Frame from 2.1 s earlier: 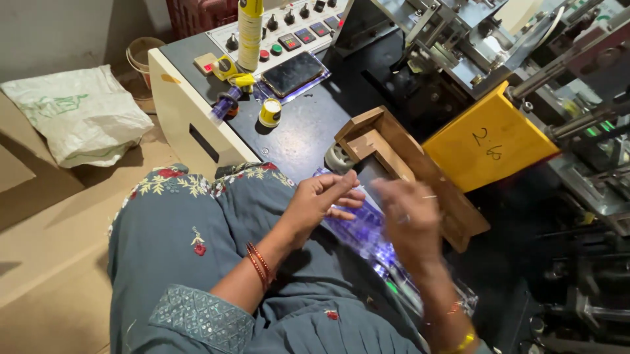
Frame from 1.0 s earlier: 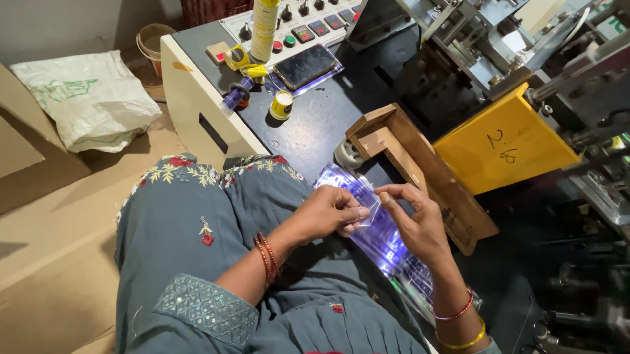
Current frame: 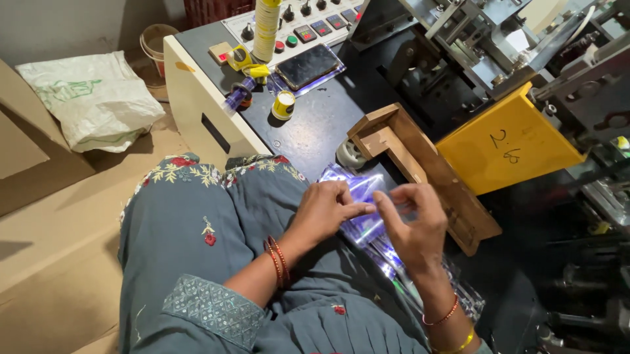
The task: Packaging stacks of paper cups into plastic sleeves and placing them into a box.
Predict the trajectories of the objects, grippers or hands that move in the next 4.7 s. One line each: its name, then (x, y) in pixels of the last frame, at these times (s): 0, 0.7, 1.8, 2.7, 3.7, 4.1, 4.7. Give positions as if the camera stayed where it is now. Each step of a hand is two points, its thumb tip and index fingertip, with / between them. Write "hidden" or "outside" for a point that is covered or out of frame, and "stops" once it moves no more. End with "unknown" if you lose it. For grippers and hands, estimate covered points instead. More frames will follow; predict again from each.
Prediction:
clear plastic sleeve with blue print: (362, 211) (363, 212) (363, 217) (357, 214) (349, 201) (377, 210) (365, 213)
left hand: (370, 207)/(342, 209) (376, 209)/(344, 210) (368, 207)/(370, 200) (360, 186)/(356, 185) (328, 156)/(327, 160) (343, 177)/(342, 175) (335, 188)/(333, 186)
right hand: (377, 199)/(390, 193) (382, 200)/(385, 201) (383, 207)/(378, 214) (369, 200)/(373, 211) (377, 208)/(373, 224) outside outside

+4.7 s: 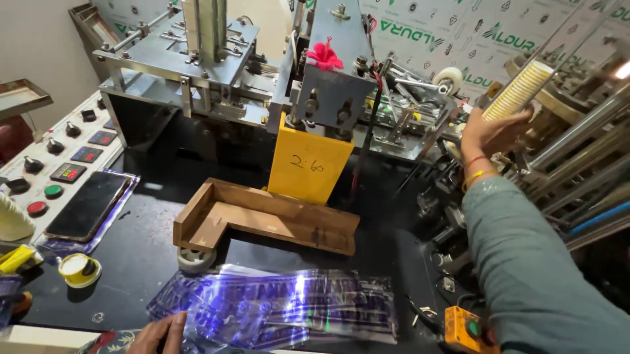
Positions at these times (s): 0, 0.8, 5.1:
clear plastic sleeve with blue print: (231, 310) (228, 313) (240, 299)
stack of yellow paper cups: (517, 93) (518, 104) (245, 198)
right hand: (479, 107)/(532, 107) (465, 154)/(475, 143) (234, 327)/(237, 333)

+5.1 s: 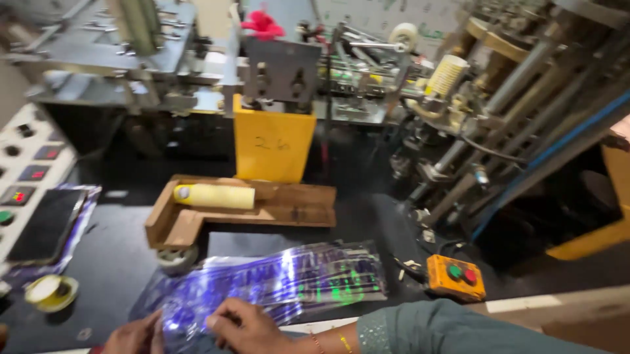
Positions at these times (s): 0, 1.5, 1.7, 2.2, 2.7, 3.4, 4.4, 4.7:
clear plastic sleeve with blue print: (217, 295) outside outside outside outside outside outside (50, 352)
pile of blue-printed plastic sleeves: (285, 281) (247, 292) (254, 287) (270, 283) (275, 280) (279, 279) (263, 290) (264, 306)
left hand: (158, 327)/(159, 314) outside outside outside outside outside outside outside
right hand: (209, 322)/(215, 327) (274, 319)/(254, 266) (281, 304)/(267, 259) (293, 281)/(285, 264) (304, 278)/(298, 259) (299, 280)/(292, 258) (164, 304)/(148, 315) (174, 302)/(165, 305)

